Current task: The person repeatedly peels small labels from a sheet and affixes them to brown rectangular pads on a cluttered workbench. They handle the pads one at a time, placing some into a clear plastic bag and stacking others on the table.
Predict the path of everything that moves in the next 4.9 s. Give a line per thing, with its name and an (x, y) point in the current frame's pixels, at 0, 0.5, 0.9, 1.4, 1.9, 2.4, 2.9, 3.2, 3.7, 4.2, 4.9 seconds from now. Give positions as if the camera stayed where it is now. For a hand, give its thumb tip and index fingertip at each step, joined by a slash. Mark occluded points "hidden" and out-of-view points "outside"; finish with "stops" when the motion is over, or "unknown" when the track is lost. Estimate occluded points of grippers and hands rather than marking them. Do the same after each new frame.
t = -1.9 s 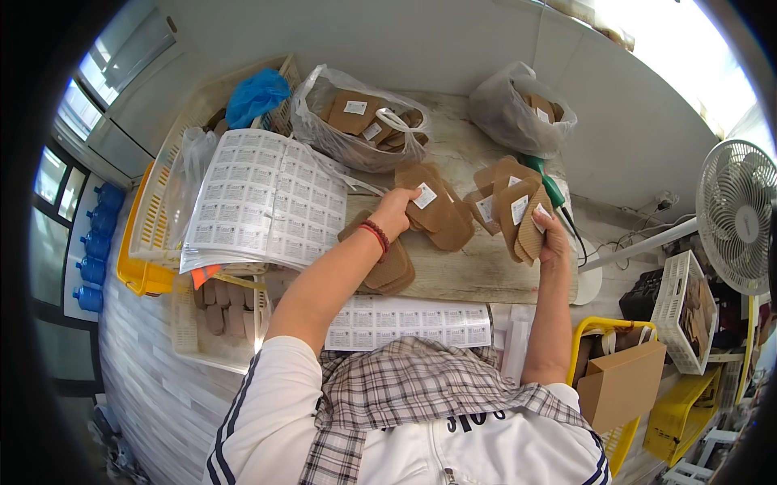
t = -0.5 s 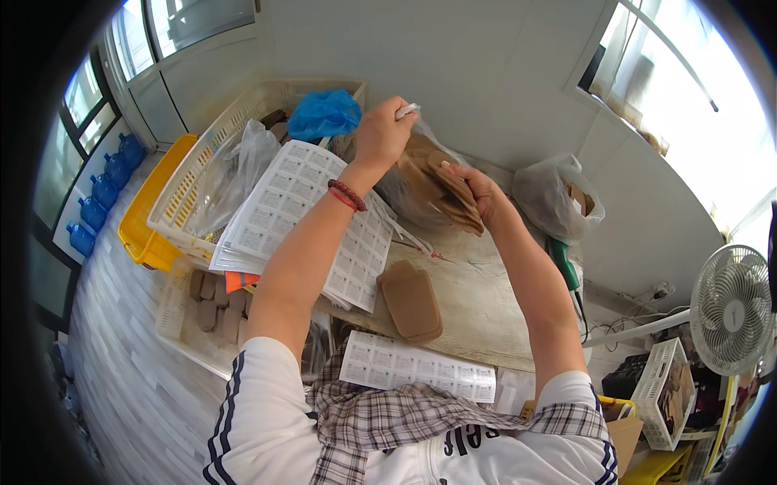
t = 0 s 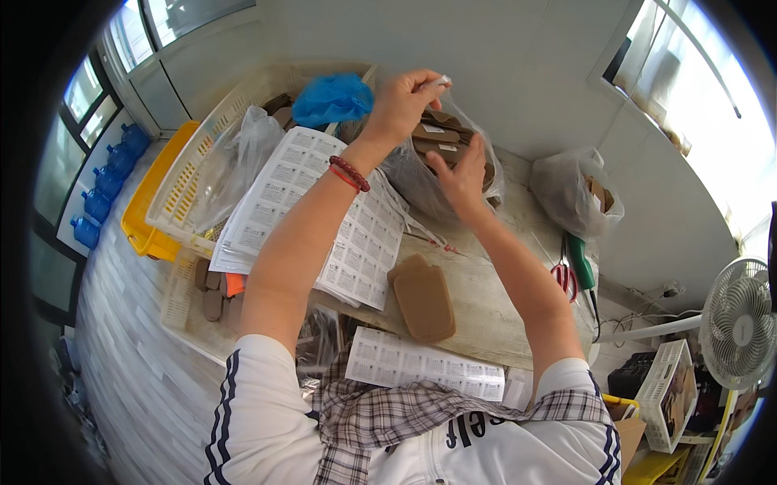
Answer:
bunch of labeled brown pads: (447, 143) (499, 137) hidden hidden hidden hidden hidden hidden hidden hidden hidden
clear plastic bag of pads: (439, 164) (458, 148) (444, 182) stops
stack of brown pads: (422, 298) (422, 298) (422, 298) (423, 296) (455, 301) stops
brown rectangular pad: (425, 301) (425, 301) (425, 301) (425, 294) (457, 300) stops
small white label: hidden hidden hidden hidden hidden hidden hidden hidden (467, 319) (460, 294) (460, 294)
left hand: (444, 84)/(451, 83) (481, 117)/(488, 114) (432, 150)/(426, 130) (404, 310)/(391, 285) (402, 338)/(404, 320) (379, 355)/(379, 340) (387, 356)/(392, 345) (385, 348)/(390, 341) (394, 332)/(397, 322) (441, 341)/(449, 316) (443, 343)/(450, 316)
right hand: (425, 157)/(471, 135) (474, 185)/(483, 154) (481, 245)/(488, 227) (448, 303)/(463, 287) (486, 350)/(494, 342) (439, 369)/(441, 357) (412, 357)/(413, 349) (410, 353)/(411, 350) (478, 320)/(478, 321) (473, 291)/(474, 292) (471, 291)/(474, 291)

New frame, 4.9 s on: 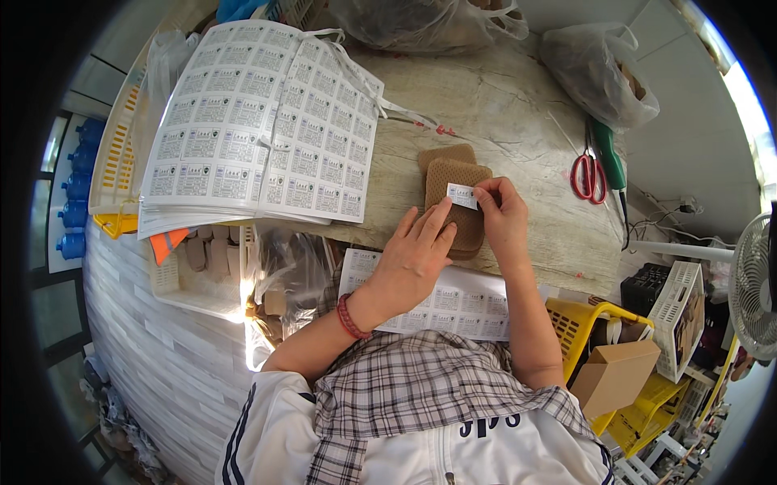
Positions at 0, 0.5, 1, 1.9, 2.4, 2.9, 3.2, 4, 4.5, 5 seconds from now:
brown rectangular pad: (458, 201) (458, 201) (458, 201) (458, 201) (458, 201) (458, 201) (458, 201) (458, 201) (467, 205) (540, 201)
small white label: (463, 195) (459, 199) (458, 196) (465, 212) (475, 194) (470, 197) (469, 197) (467, 199) (469, 197) (547, 198)
left hand: (447, 263)/(453, 227) (445, 264)/(454, 227) (445, 262)/(452, 225) (456, 224)/(462, 178) (450, 247)/(456, 214) (450, 250)/(456, 215) (450, 251)/(456, 215) (453, 257)/(463, 210) (454, 253)/(460, 211) (373, 267)/(372, 248)
right hand: (478, 190)/(481, 190) (469, 194)/(480, 183) (506, 191)/(514, 175) (491, 212)/(495, 214) (494, 189)/(493, 191) (486, 191)/(489, 193) (485, 191)/(487, 193) (485, 194)/(490, 189) (493, 187)/(496, 182) (565, 194)/(565, 191)

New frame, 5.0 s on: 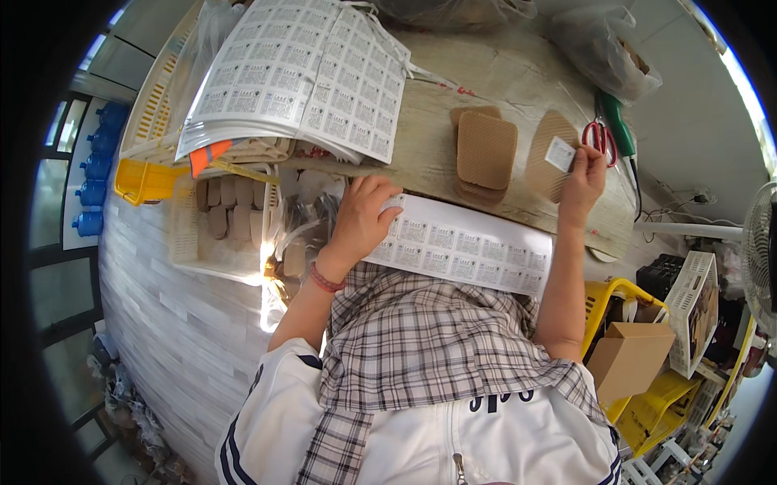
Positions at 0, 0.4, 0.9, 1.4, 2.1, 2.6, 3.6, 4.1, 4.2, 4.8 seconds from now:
brown rectangular pad: (554, 155) (544, 169) stops
small white label: (560, 154) (547, 168) stops
left hand: (397, 210)/(397, 191) (385, 212)/(379, 191) (386, 217)/(385, 200) (386, 214)/(388, 202) (393, 211)/(393, 210) stops
right hand: (577, 150)/(576, 148) (455, 205)/(455, 194) (411, 214)/(408, 205) (411, 217)/(410, 207) (411, 219)/(409, 212) (413, 220)/(412, 211) (412, 221)/(413, 214) (407, 221)/(407, 218) (406, 222)/(406, 218) (404, 237)/(402, 233)

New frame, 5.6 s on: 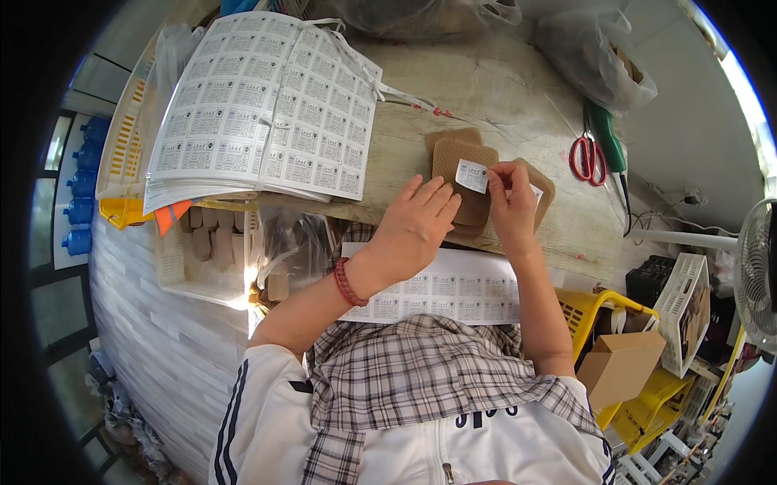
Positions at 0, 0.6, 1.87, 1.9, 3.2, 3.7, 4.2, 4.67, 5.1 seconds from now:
brown rectangular pad: (465, 182) (465, 182) (463, 184) (463, 184) (544, 208) stops
white label sheet strip: (435, 285) (435, 285) (435, 285) (435, 285) (435, 285) (432, 274) (427, 275) (420, 262) (415, 273)
small white label: (472, 176) (467, 176) (464, 180) (464, 180) (548, 205) stops
left hand: (446, 226)/(456, 199) (445, 230)/(455, 203) (447, 232)/(455, 202) (448, 233)/(456, 202) (349, 270)/(348, 267) outside outside outside outside
right hand: (491, 172)/(495, 171) (485, 175)/(488, 170) (489, 173)/(493, 168) (491, 173)/(495, 166) (552, 238)/(557, 235) (531, 268)/(535, 256) (499, 264)/(499, 257) (487, 261)/(486, 252) (511, 266)/(511, 255)

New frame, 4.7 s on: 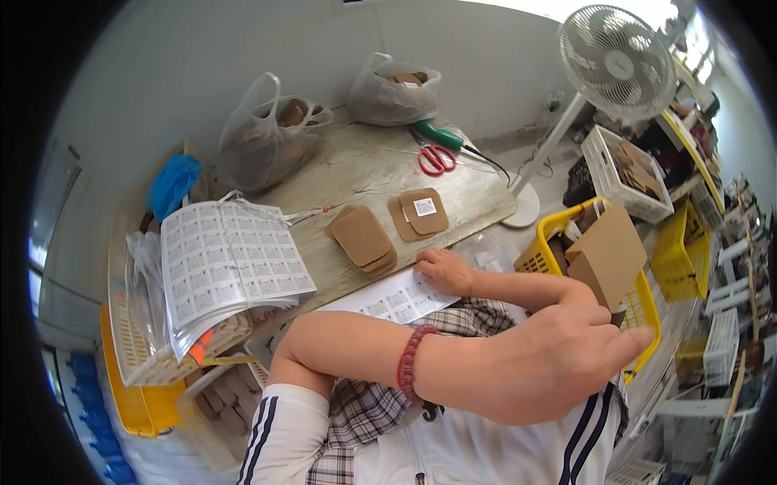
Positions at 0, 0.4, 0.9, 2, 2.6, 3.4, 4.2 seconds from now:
white label sheet strip: (379, 303) (378, 308) (382, 309) (382, 309) (395, 306) (387, 309) (379, 311)
left hand: (592, 391)/(613, 367) (541, 471)/(531, 445) (317, 349)/(312, 347) (331, 346)/(327, 344) (334, 349)/(329, 338) (332, 352)/(324, 335) (392, 300)/(386, 286)
right hand: (427, 275)/(420, 270) (443, 265)/(436, 258) (469, 271)/(473, 272) (548, 343)/(547, 346) (458, 274)/(451, 261) (451, 278)/(447, 267) (430, 268)/(433, 265)

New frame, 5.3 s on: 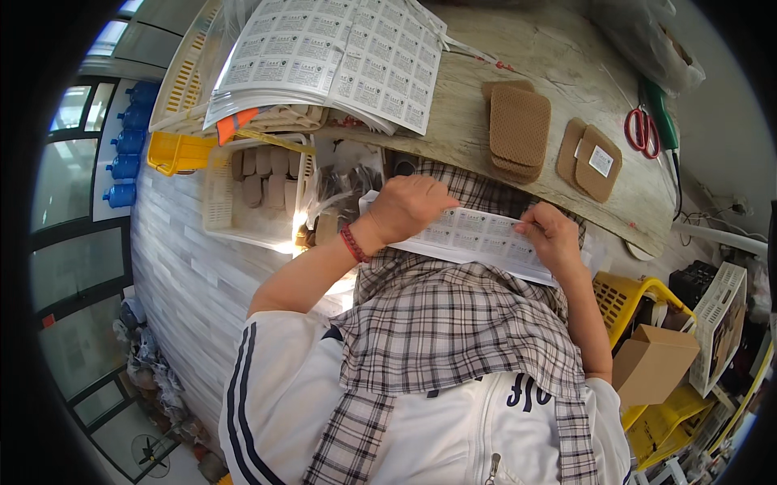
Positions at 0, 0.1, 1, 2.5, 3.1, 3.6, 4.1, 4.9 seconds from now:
white label sheet strip: (467, 238) (467, 236) (451, 224) (430, 209) (430, 209) (428, 205) (434, 189) (434, 189)
small white label: hidden hidden hidden hidden hidden (550, 212) (525, 125) (524, 127)
left hand: (453, 204)/(431, 203) (442, 196)/(418, 199) (477, 196)/(481, 187) (494, 180)/(490, 181) (496, 178)/(492, 176) (495, 181)/(490, 180) (507, 177)/(506, 173) (508, 177)/(507, 173)
right hand: (520, 228)/(528, 226) (521, 228)/(529, 226) (504, 211)/(517, 207) (537, 199)/(535, 187) (535, 194)/(539, 190) (573, 193)/(575, 195) (539, 117)/(540, 119) (539, 120)/(540, 120)

